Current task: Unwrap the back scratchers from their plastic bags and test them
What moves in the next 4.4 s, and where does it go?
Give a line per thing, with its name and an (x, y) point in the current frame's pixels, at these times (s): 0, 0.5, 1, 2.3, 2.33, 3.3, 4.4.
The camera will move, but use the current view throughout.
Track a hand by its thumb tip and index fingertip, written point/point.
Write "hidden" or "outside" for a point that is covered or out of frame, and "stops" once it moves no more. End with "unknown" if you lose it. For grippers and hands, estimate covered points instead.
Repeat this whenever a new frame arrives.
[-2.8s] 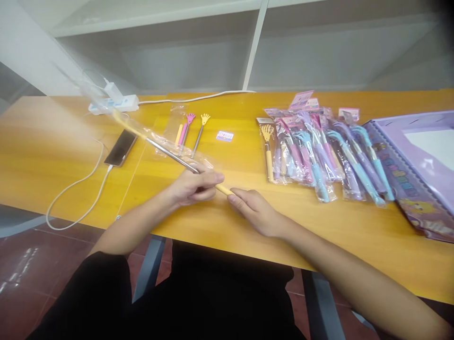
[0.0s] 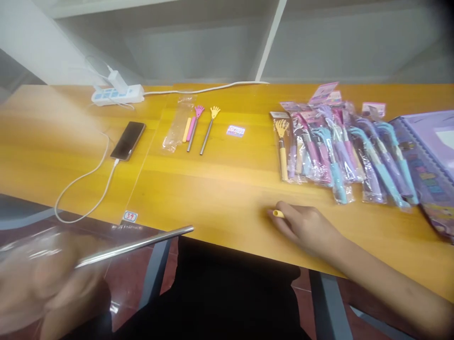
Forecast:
yellow back scratcher with telescopic metal shaft: (118, 253) (127, 237) (144, 233) (233, 148) (230, 148) (275, 91) (228, 153)
yellow handle grip: (279, 214) (207, 132) hidden hidden hidden (193, 132) (193, 132)
clear plastic bag: hidden (50, 223) (76, 215) (202, 86) (194, 92) (210, 171) (239, 202)
pink label card: hidden outside outside (173, 26) (162, 42) (229, 126) (258, 154)
right hand: (271, 208)/(280, 216) (202, 122)/(205, 117) unknown

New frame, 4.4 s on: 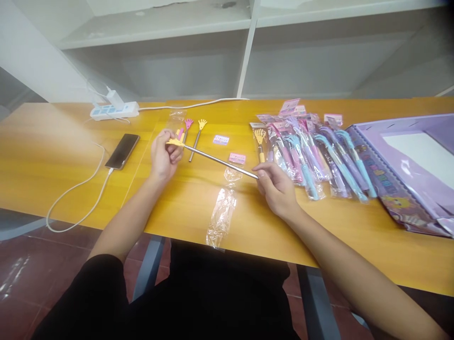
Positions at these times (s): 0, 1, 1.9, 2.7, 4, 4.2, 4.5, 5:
yellow back scratcher with telescopic metal shaft: (211, 158) (215, 169) (198, 145) hidden (194, 139) stops
clear plastic bag: (225, 203) (225, 203) (226, 196) (226, 197) (230, 200) (232, 216) (231, 216) (231, 226)
pink label card: (237, 159) (237, 159) (238, 158) (239, 157) (236, 160) (236, 170) (232, 173) (234, 180)
left hand: (172, 127)/(170, 140) (197, 146)/(199, 155) (197, 149)/(196, 143) unknown

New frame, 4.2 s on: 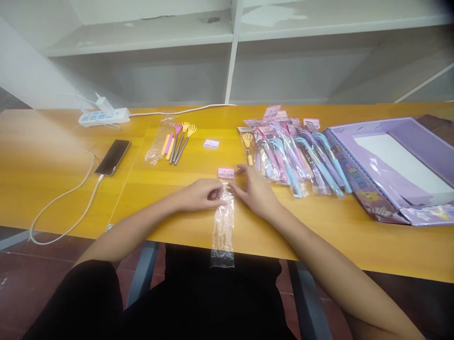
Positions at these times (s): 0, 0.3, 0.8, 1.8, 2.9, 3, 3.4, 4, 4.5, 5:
clear plastic bag: (224, 217) (223, 218) (223, 227) (220, 219) (246, 234) stops
pink label card: (226, 173) (223, 176) (224, 183) (225, 182) (223, 187) (224, 187) (225, 187) (219, 187) (224, 183) (222, 183)
left hand: (225, 203)/(219, 197) (222, 185)/(225, 169) (224, 191)/(224, 176) (220, 179)/(223, 176) (223, 188)/(226, 184) (224, 189)/(227, 185) (224, 188)/(225, 188) (209, 177)/(209, 175) (219, 182)/(221, 179) (219, 181)/(214, 182)
right hand: (231, 184)/(236, 168) (227, 190)/(228, 169) (227, 192)/(227, 182) (231, 187)/(219, 179) (226, 191)/(220, 196) (226, 191)/(223, 197) (226, 192)/(229, 199) (226, 192)/(230, 200) (230, 189)/(233, 196) (228, 187)/(231, 195)

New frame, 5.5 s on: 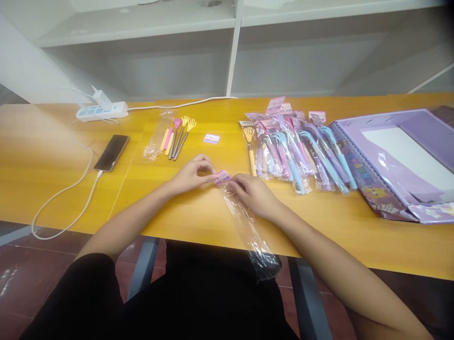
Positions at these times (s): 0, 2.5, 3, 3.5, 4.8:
clear plastic bag: (247, 227) (154, 124) (158, 129) (157, 129) (153, 138)
pink label card: (221, 178) (211, 139) stops
left hand: (219, 178)/(215, 177) (169, 132)/(151, 127) (169, 141)/(167, 125) (160, 142)/(160, 128) (289, 115)/(300, 112)
right hand: (230, 182)/(232, 191) (229, 180)/(223, 176) (228, 184)/(221, 180) (226, 186)/(220, 183) (232, 198)/(228, 203)

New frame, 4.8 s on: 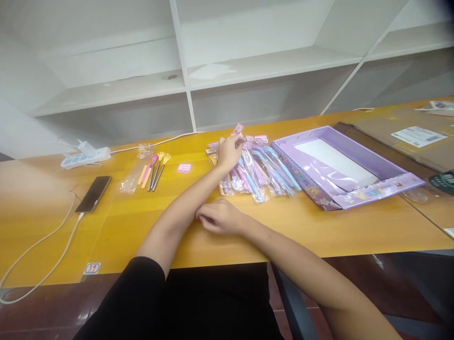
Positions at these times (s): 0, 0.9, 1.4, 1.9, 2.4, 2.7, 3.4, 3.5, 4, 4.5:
purple back scratcher: (241, 157) (185, 189) (171, 187) (172, 189) (172, 189) (173, 189) (174, 189) (175, 189) (185, 182) (175, 195)
clear plastic bag with pink header: (240, 149) (179, 183) (161, 180) (163, 184) (160, 185) (161, 188) (158, 187) (159, 185) (158, 167) (157, 190)
left hand: (240, 144)/(247, 141) (194, 203)/(195, 195) (182, 195)/(183, 187) (181, 193)/(181, 185) (178, 191)/(178, 185) (173, 190)/(176, 183) (163, 184)/(170, 181) (158, 182)/(164, 179) (167, 187)/(163, 183) (154, 180)/(178, 184)
right hand: (204, 218)/(201, 223) (191, 212)/(193, 207) (196, 208)/(196, 205) (202, 213)/(200, 215) (202, 208)/(203, 211) (203, 203)/(205, 201) (203, 203)/(206, 203) (205, 204)/(208, 205) (201, 205)/(203, 208) (197, 211)/(204, 216)

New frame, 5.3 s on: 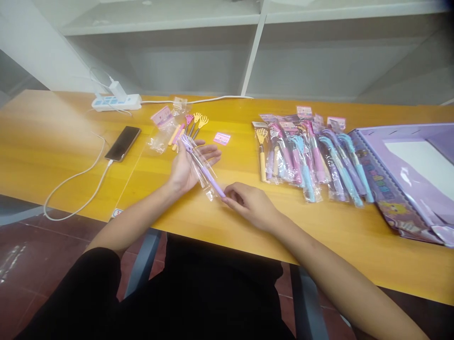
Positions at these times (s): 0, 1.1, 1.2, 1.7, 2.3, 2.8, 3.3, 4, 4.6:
purple back scratcher: (203, 166) (212, 165) (210, 166) (208, 172) (203, 172) (208, 182) (205, 201) (212, 229) (202, 209)
clear plastic bag with pink header: (188, 151) (192, 150) (190, 153) (178, 143) (159, 140) (160, 169) (139, 210) (154, 278) (152, 223)
left hand: (181, 134)/(203, 144) (216, 155)/(218, 160) (209, 150)/(211, 157) (207, 145)/(196, 170) (202, 139)/(187, 168) (216, 170)/(202, 189) (218, 198)/(200, 216) (226, 262)/(206, 242) (230, 223)/(208, 219)
right hand: (223, 199)/(227, 199) (231, 189)/(240, 201) (232, 187)/(240, 199) (228, 192)/(237, 204) (229, 192)/(242, 206) (230, 194)/(227, 182) (231, 187)/(234, 188) (238, 191)/(237, 193) (233, 184)/(239, 196)

